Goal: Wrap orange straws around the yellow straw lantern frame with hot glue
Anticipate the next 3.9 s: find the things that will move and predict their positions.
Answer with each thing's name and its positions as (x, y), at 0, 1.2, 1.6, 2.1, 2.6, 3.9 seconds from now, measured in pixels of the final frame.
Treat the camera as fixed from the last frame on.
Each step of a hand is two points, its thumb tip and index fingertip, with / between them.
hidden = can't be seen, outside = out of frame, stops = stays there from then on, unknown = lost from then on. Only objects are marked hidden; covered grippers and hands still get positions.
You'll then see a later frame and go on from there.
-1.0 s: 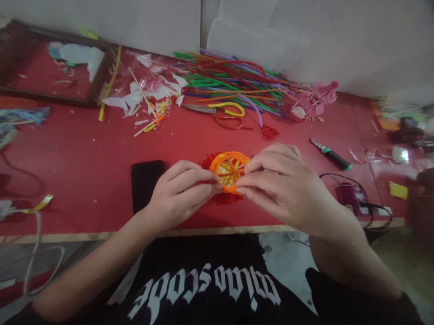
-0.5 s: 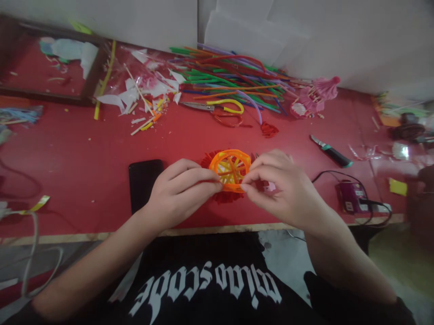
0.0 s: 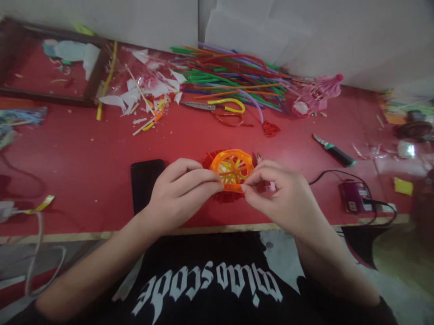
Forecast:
orange and yellow straw lantern frame: (231, 171) (233, 169) (232, 170) (232, 169) (232, 170) (220, 164)
left hand: (214, 187)/(222, 185) (231, 187)/(233, 189) (231, 187)/(234, 188) (231, 184)/(236, 186) (229, 182)/(234, 187) (202, 162)/(200, 148)
right hand: (247, 185)/(247, 190) (251, 192)/(244, 191) (249, 194)/(240, 190) (247, 192)/(237, 189) (246, 190)/(240, 190) (251, 157)/(244, 157)

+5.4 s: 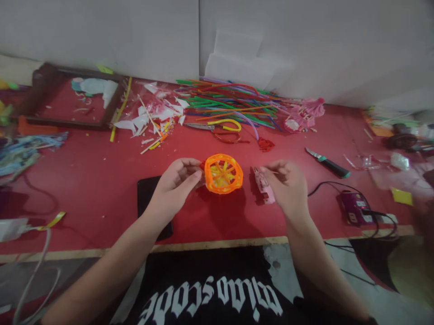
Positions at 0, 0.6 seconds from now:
left hand: (205, 173)/(200, 167) (191, 169)/(189, 176)
right hand: (259, 169)/(265, 168) (265, 183)/(260, 181)

